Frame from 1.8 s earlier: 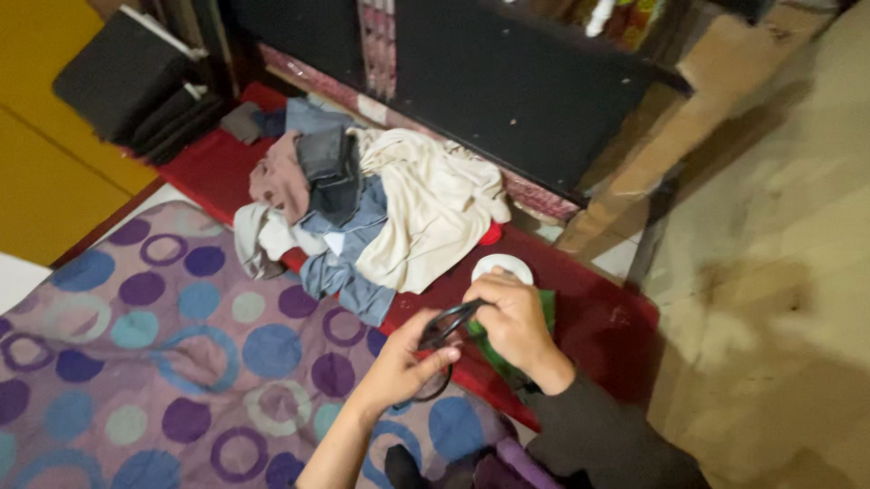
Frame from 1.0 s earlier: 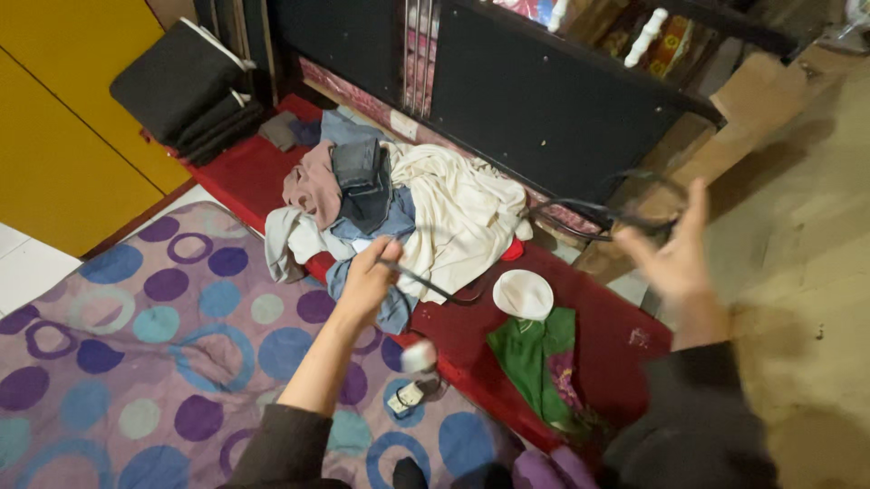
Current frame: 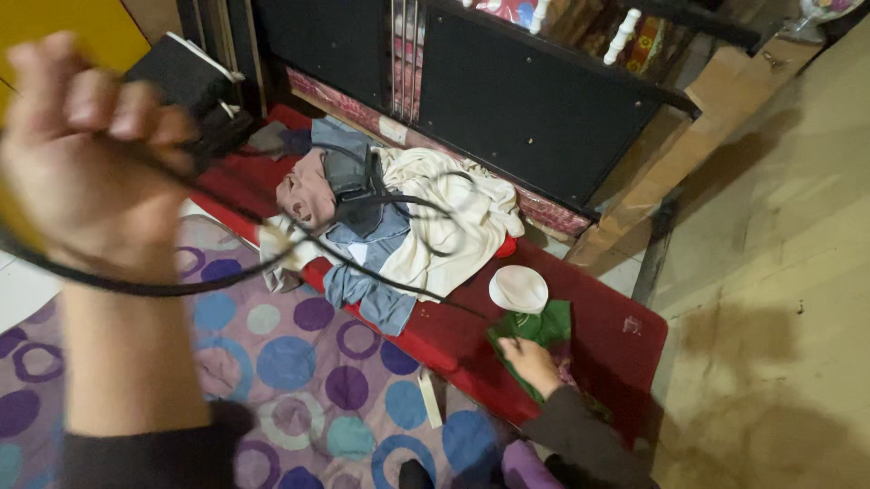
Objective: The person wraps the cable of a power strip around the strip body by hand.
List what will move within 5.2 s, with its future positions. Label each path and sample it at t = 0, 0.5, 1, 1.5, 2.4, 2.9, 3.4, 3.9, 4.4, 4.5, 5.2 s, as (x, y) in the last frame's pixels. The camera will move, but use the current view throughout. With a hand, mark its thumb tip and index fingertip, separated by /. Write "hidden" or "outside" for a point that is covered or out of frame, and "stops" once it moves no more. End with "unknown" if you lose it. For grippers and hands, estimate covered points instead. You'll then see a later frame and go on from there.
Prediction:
white power strip with black cable: (430, 398) (509, 410) (449, 384) (519, 380) (344, 334) (327, 266) (482, 161) (392, 185) (315, 381) (325, 374) (345, 269)
left hand: (30, 77)/(68, 114) (360, 287)/(342, 244) (453, 360)/(457, 358) (376, 237)/(396, 233) (326, 355)/(331, 300) (341, 290)/(316, 275) (333, 346)/(331, 338) (369, 315)/(375, 314) (305, 254)/(305, 252) (314, 268)/(310, 267) (316, 293)/(312, 263)
right hand: (502, 339)/(507, 345) (527, 270)/(509, 304) (543, 190)/(521, 185) (551, 326)/(479, 327) (362, 299)/(331, 342) (344, 337)/(354, 306) (480, 208)/(476, 200) (434, 226)/(446, 213) (369, 362)/(367, 342) (372, 351)/(361, 329) (392, 287)/(387, 291)

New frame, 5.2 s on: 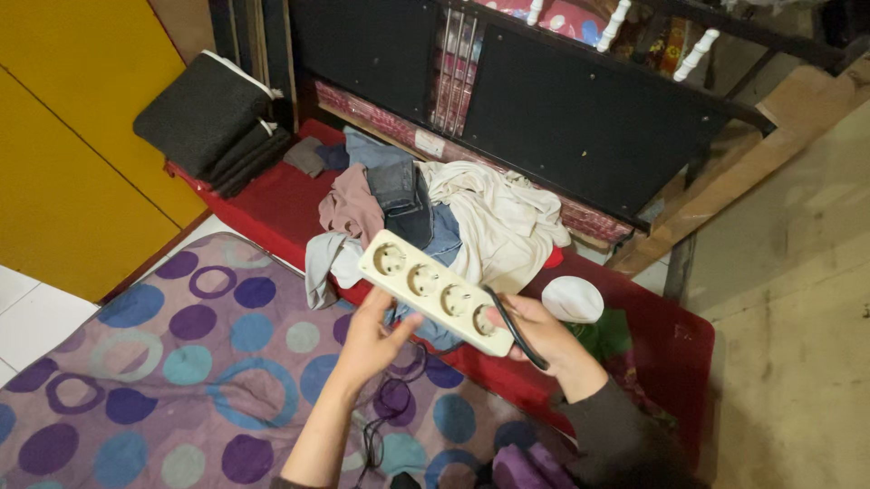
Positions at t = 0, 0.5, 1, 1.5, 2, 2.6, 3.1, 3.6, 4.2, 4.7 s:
white power strip with black cable: (438, 293) (417, 353) (497, 238) (498, 197) (451, 268) (390, 321) (382, 341) (521, 354) (461, 383) (521, 244)
left hand: (417, 320)/(410, 289) (423, 297)/(427, 288) (411, 361)/(419, 348) (429, 378)/(437, 362) (435, 368)/(425, 324) (343, 304)/(374, 290) (331, 346)/(353, 308) (325, 329)/(372, 311) (459, 340)/(467, 320) (440, 363)/(430, 358)
right hand: (491, 311)/(481, 314) (497, 369)/(475, 340) (533, 269)/(540, 233) (527, 242)/(536, 210) (512, 292)/(506, 272) (500, 314)/(478, 316) (478, 321)/(474, 318) (519, 360)/(507, 335) (490, 332)/(487, 310) (553, 254)/(571, 241)

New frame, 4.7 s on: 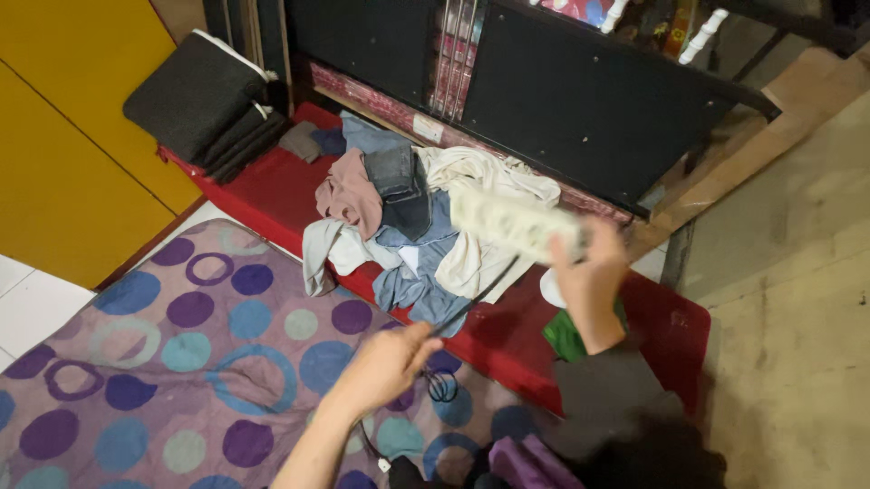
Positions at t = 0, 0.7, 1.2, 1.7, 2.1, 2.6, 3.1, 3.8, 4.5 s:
white power strip with black cable: (519, 225) (438, 341) (447, 273) (478, 265) (432, 295) (434, 305) (452, 316) (537, 226) (514, 233)
left hand: (436, 345)/(426, 340) (449, 338)/(446, 338) (456, 342)/(411, 284) (420, 382)/(412, 367) (434, 346)/(427, 274) (405, 303)/(417, 297) (373, 291)/(386, 304) (351, 322)/(357, 304) (431, 347)/(426, 335)
right hand: (552, 236)/(570, 223) (506, 300)/(494, 281) (532, 274)/(519, 269) (538, 263)/(542, 261) (506, 336)/(465, 303) (463, 364)/(470, 294) (479, 354)/(486, 320) (541, 274)/(546, 243) (559, 275)/(555, 225)

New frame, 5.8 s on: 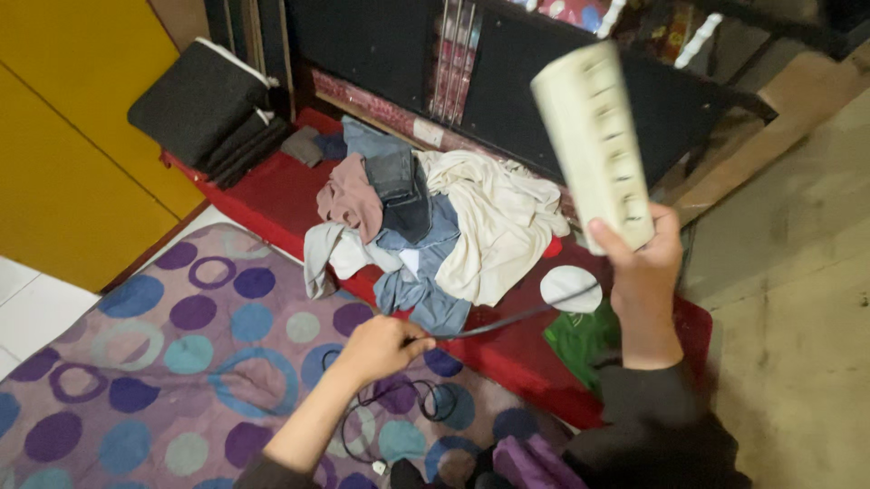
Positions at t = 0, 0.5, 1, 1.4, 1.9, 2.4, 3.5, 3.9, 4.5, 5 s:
white power strip with black cable: (595, 149) (490, 362) (470, 304) (470, 393) (467, 386) (496, 220) (494, 238) (469, 289) (447, 384) (502, 228)
left hand: (433, 345)/(424, 341) (405, 274)/(398, 265) (433, 280)/(425, 273) (403, 269)/(398, 263) (411, 290)/(405, 284) (462, 363)/(456, 354) (440, 337)/(431, 334) (450, 331)/(440, 322) (462, 317)/(463, 315) (448, 329)/(445, 340)
right hand: (595, 214)/(627, 201) (559, 381)/(520, 328) (503, 332)/(515, 287) (539, 392)/(507, 335) (532, 394)/(510, 333) (524, 257)/(549, 217) (520, 276)/(547, 236) (514, 313)/(522, 266) (520, 406)/(496, 335) (533, 284)/(553, 240)

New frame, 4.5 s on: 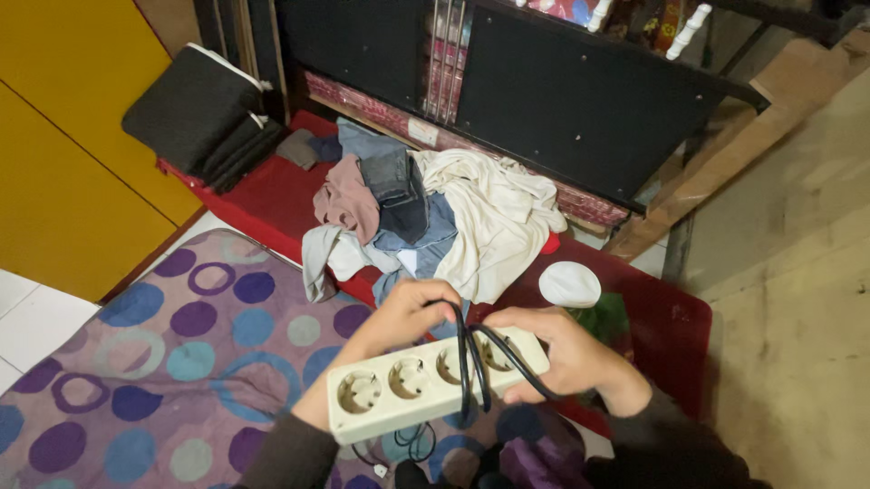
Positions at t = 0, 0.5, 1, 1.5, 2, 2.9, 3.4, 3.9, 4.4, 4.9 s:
white power strip with black cable: (438, 382) (489, 223) (487, 269) (435, 405) (454, 340) (510, 251) (451, 365) (457, 285) (510, 253) (510, 309)
left hand: (452, 314)/(453, 313) (438, 327)/(436, 338) (406, 334)/(396, 323) (435, 310)/(435, 310) (437, 263)/(442, 264) (421, 343)/(412, 337) (426, 301)/(427, 306) (439, 305)/(448, 307) (409, 317)/(400, 308) (471, 272)/(485, 279)
right hand: (509, 401)/(484, 331) (522, 279)/(540, 234) (518, 300)/(531, 253) (508, 406)/(480, 337) (525, 381)/(499, 312) (536, 289)/(567, 246) (506, 393)/(496, 326) (512, 316)/(495, 279) (546, 285)/(568, 238) (584, 351)/(567, 281)

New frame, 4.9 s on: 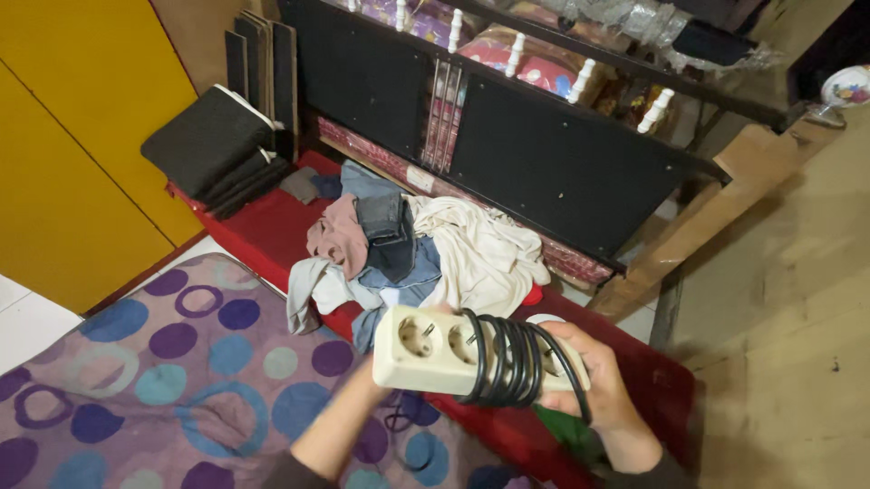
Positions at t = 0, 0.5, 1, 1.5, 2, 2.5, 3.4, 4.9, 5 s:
white power strip with black cable: (478, 356) (592, 274) (548, 360) (545, 389) (566, 294) (563, 292) (586, 282) (412, 280) (384, 278)
left hand: (447, 317)/(460, 325) (467, 373)/(448, 373) (506, 326)/(502, 313) (518, 320)/(516, 316) (511, 316)/(512, 331) (496, 328)/(483, 319) (487, 388)/(484, 372) (327, 278)/(319, 276) (312, 255)/(290, 218)
right hand: (540, 403)/(533, 333) (618, 316)/(639, 279) (590, 393)/(597, 336) (604, 428)/(591, 358) (612, 346)/(621, 293) (589, 332)/(611, 283) (627, 316)/(611, 297) (460, 312)/(451, 277) (435, 313)/(432, 278)

